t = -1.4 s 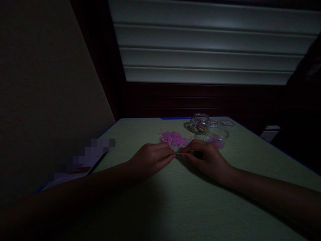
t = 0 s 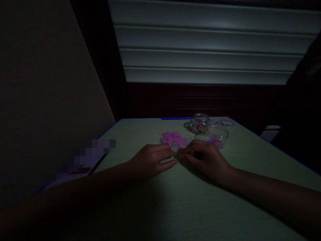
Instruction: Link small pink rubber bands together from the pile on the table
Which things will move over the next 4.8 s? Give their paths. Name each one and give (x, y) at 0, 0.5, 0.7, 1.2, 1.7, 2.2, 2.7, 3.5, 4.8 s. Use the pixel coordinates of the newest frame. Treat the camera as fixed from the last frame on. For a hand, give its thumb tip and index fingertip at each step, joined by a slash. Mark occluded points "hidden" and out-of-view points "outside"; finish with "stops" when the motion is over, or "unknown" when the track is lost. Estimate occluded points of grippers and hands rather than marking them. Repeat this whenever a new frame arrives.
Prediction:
right hand: (186, 157)/(183, 157) (186, 157)/(182, 157) (185, 158)/(181, 156) (184, 159)/(181, 156) (186, 159)/(183, 159) (194, 157)/(191, 155) (227, 124)/(228, 127) (207, 138)/(203, 137) (189, 153)/(186, 154)

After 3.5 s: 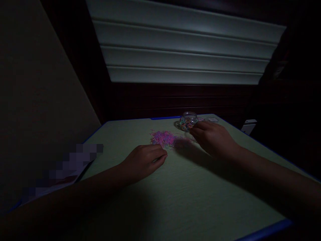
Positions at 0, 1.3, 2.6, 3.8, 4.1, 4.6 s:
right hand: (195, 135)/(192, 135) (180, 151)/(177, 151) (181, 148)/(178, 148) (181, 151)/(178, 150) (180, 148)/(179, 152) (178, 155)/(178, 159)

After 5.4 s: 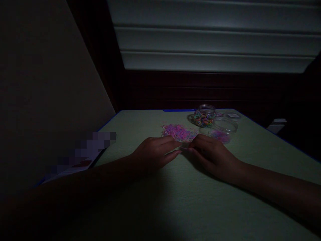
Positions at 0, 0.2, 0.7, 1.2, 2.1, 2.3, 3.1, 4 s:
left hand: (177, 154)/(182, 146) (177, 154)/(181, 150) (177, 153)/(180, 151) stops
right hand: (192, 152)/(190, 154) (192, 153)/(190, 155) (191, 157)/(189, 150) (190, 156)/(188, 154) (199, 151)/(197, 149) (209, 137)/(209, 137) (234, 127)/(229, 129) (196, 149)/(192, 147)

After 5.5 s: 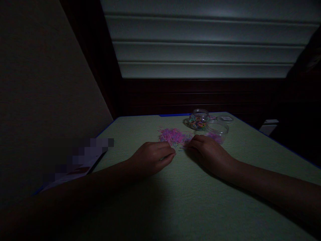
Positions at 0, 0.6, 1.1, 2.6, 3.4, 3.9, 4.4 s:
small pink rubber band: hidden (181, 147) (180, 151) (181, 152) (180, 153) (180, 153) (179, 149)
right hand: (191, 149)/(187, 149) (191, 150)/(187, 149) (190, 156)/(186, 153) (190, 157)/(185, 155) (190, 157)/(188, 155) (190, 157)/(187, 156) (190, 156)/(184, 152)

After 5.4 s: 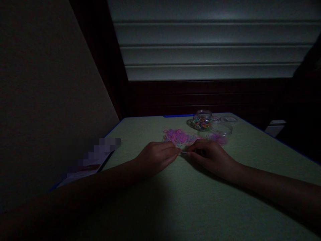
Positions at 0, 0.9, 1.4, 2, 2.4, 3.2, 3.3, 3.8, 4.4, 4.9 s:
right hand: (190, 154)/(186, 155) (209, 138)/(206, 136) (226, 129)/(224, 131) (225, 130)/(223, 132) (205, 141)/(201, 136) (193, 151)/(189, 151) (193, 151)/(190, 151) (193, 151)/(190, 152) (194, 155)/(190, 152) (192, 155)/(190, 154)

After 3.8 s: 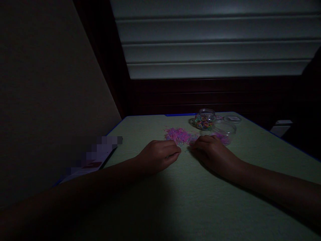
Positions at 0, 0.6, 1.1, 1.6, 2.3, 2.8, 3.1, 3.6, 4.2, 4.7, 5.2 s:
left hand: (178, 155)/(182, 154) (181, 161)/(183, 154) (180, 158)/(183, 155) (178, 158)/(181, 155) (178, 158)/(182, 155) (179, 157)/(183, 152) (178, 157)/(183, 151) (178, 156)/(180, 155) (177, 156)/(180, 154) (178, 156)/(181, 154) (180, 160)/(182, 153)
right hand: (195, 151)/(191, 151) (196, 154)/(192, 152) (195, 155)/(192, 154) stops

